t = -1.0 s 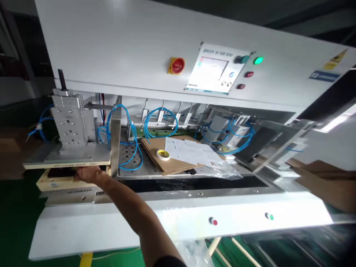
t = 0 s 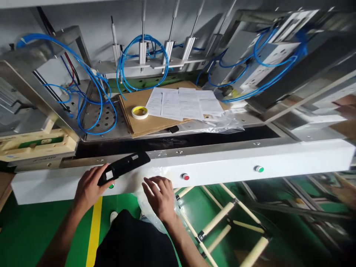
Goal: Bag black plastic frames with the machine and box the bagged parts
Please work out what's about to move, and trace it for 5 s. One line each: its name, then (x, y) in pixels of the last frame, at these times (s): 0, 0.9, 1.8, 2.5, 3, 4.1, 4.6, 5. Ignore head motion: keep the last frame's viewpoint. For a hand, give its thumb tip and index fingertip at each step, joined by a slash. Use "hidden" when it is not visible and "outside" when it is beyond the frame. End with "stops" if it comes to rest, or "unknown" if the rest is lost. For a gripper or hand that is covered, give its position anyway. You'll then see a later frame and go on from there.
black plastic frame: (124, 167) (144, 161) (140, 162) (140, 162) (138, 161) (146, 167) (138, 161) (140, 161)
clear plastic bag: hidden hidden hidden hidden hidden (151, 166) (146, 160) (147, 160)
left hand: (112, 178)/(109, 163) (132, 166)/(132, 153) (115, 173)/(117, 173) (115, 163)/(114, 162) (115, 162)/(113, 162) (133, 174)/(136, 161) (135, 169)/(138, 160) (133, 167)/(137, 161)
right hand: (145, 184)/(143, 178) (151, 179)/(147, 174) (161, 174)/(153, 169) (168, 158)/(165, 151) (138, 163)/(137, 152) (143, 170)/(136, 164) (139, 161)/(138, 160) (135, 162)/(137, 160)

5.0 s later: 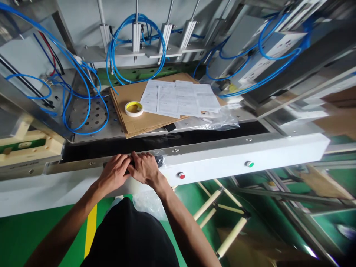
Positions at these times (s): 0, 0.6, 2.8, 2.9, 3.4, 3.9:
black plastic frame: (135, 161) (142, 168) hidden hidden hidden hidden
clear plastic bag: (142, 160) (145, 167) hidden hidden hidden hidden
right hand: (129, 162)/(132, 160) (142, 170)/(141, 169) unknown

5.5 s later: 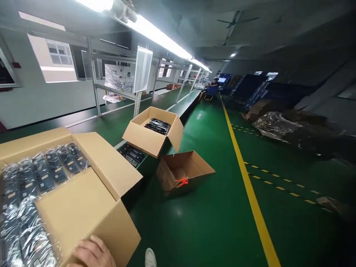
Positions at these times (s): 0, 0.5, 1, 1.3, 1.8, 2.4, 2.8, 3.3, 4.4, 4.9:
black plastic frame: hidden hidden hidden hidden hidden (164, 127) (164, 127) (164, 126) (174, 126) (169, 125)

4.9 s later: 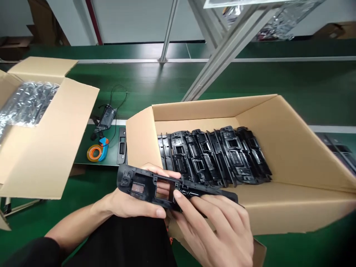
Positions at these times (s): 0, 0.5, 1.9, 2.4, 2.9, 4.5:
black plastic frame: (175, 193) (174, 196) (137, 194) (88, 224) outside hidden
left hand: (165, 219)/(168, 178) (165, 228)/(165, 180) (126, 217)/(136, 181) (86, 236)/(94, 222) outside unknown
right hand: (178, 201)/(174, 192) (179, 204)/(176, 189) (147, 200)/(139, 178) unknown

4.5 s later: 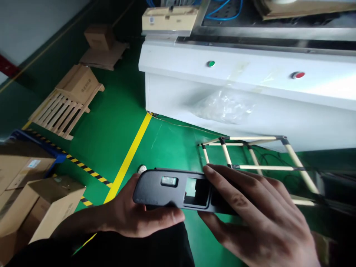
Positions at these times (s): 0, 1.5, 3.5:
black plastic frame: (199, 193) (268, 204) (207, 158)
left hand: (176, 211)/(174, 204) (251, 221)/(237, 215) unknown
right hand: (202, 188)/(204, 161) (264, 205)/(312, 177) (214, 163)/(220, 132)

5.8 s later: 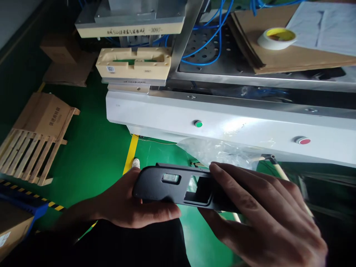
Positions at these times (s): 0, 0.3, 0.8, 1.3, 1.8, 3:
black plastic frame: (199, 189) (209, 198) (209, 191) (163, 154) (133, 91) (140, 57)
left hand: (179, 216)/(171, 202) (190, 222)/(174, 210) (188, 213)/(178, 207) (143, 147)/(151, 173) (114, 127)/(124, 133) (140, 128)/(143, 129)
right hand: (204, 184)/(218, 164) (215, 191)/(239, 172) (211, 191)/(223, 164) (178, 157)/(169, 132) (142, 97)/(137, 72) (135, 53)/(140, 42)

